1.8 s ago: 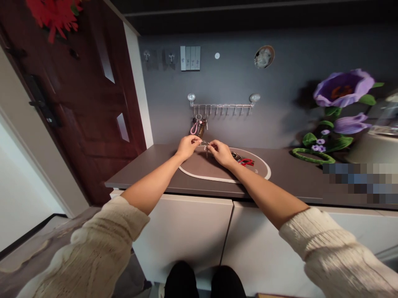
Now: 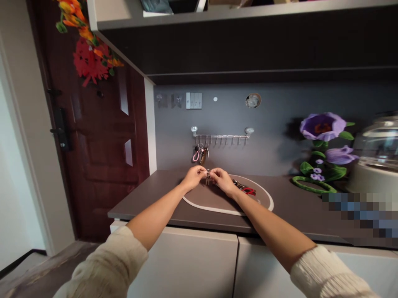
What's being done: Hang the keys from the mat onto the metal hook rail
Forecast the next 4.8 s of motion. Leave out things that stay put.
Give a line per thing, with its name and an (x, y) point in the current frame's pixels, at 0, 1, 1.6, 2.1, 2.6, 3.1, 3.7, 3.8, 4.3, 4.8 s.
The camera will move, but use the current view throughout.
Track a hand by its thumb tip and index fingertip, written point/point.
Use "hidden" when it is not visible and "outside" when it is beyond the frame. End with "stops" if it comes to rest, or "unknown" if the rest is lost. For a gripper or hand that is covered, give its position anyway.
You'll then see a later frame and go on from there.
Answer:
small bunch of silver keys: (208, 177) (210, 151) stops
metal keys on a ring: hidden (219, 185) (219, 185) (219, 185) (219, 185) (219, 185) (220, 185) (220, 184) (219, 180) (217, 176)
left hand: (207, 172)/(207, 173) (206, 175)/(207, 178) (205, 175)/(207, 177) (205, 175)/(206, 178) (212, 173)/(213, 173) (223, 182)/(223, 185) (221, 181)/(222, 184) (220, 179)/(221, 183) (218, 174)/(220, 176) (217, 171)/(218, 172)
right hand: (209, 172)/(210, 174) (214, 143)/(213, 145) (213, 146)/(213, 146) (216, 152)/(216, 150) (225, 166)/(224, 165) (230, 177)/(226, 177) (228, 178)/(225, 177) (228, 178)/(225, 178) (226, 178)/(224, 177) (222, 175)/(222, 173)

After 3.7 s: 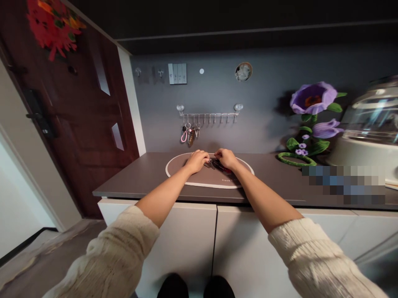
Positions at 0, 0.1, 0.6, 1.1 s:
metal keys on a ring: (209, 163) (210, 163) (208, 159) (205, 155)
left hand: (208, 159)/(209, 162) (207, 158)/(209, 161) (206, 152)/(207, 154) (204, 149)/(205, 150)
right hand: (217, 156)/(214, 156) (216, 156)/(213, 156) (213, 156)/(212, 155) (208, 153)/(209, 151)

